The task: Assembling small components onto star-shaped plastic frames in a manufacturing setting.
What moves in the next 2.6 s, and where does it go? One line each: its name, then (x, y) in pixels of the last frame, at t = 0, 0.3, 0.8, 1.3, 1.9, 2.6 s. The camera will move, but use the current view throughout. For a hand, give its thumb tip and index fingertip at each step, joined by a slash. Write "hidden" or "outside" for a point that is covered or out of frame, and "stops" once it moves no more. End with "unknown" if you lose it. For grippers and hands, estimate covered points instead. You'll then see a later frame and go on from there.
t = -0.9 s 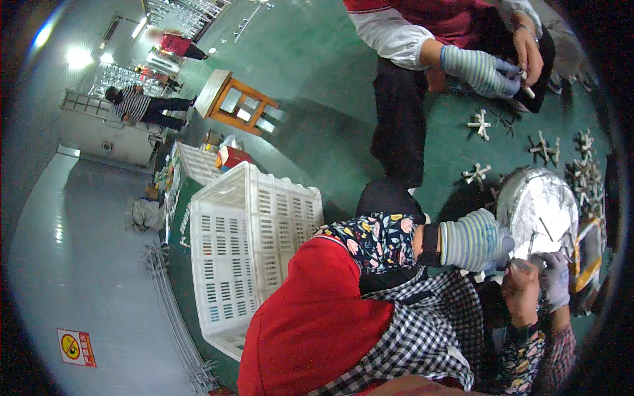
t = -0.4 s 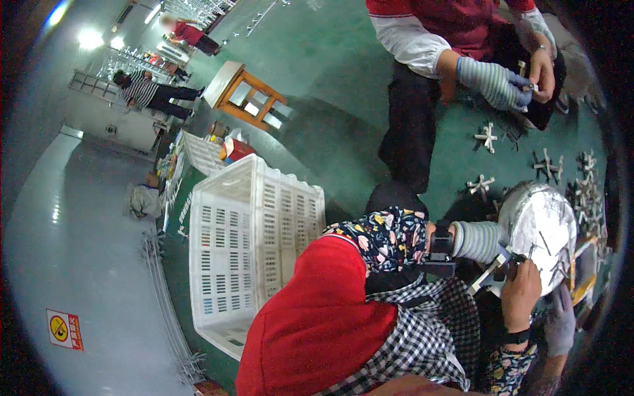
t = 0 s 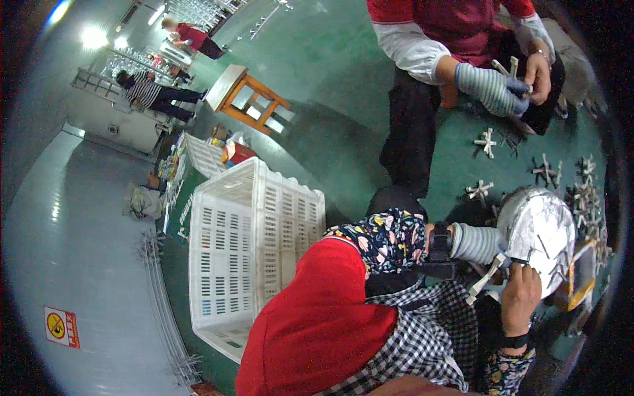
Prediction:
white star-shaped plastic frame: (486, 277) (483, 280) (483, 279) (477, 287) (482, 278) (466, 284)
small flat gray strip: (518, 260) (516, 267) (517, 266) (509, 278) (507, 274) (498, 284)
left hand: (496, 269)/(497, 266) (497, 273)/(497, 267) (498, 274)/(495, 265) (493, 280)/(488, 267) (497, 269)/(493, 260) (486, 277)/(494, 264)
right hand: (517, 277)/(518, 268) (512, 280)/(513, 272) (512, 280)/(514, 272) (503, 282)/(504, 286) (504, 281)/(509, 268) (493, 283)/(493, 283)

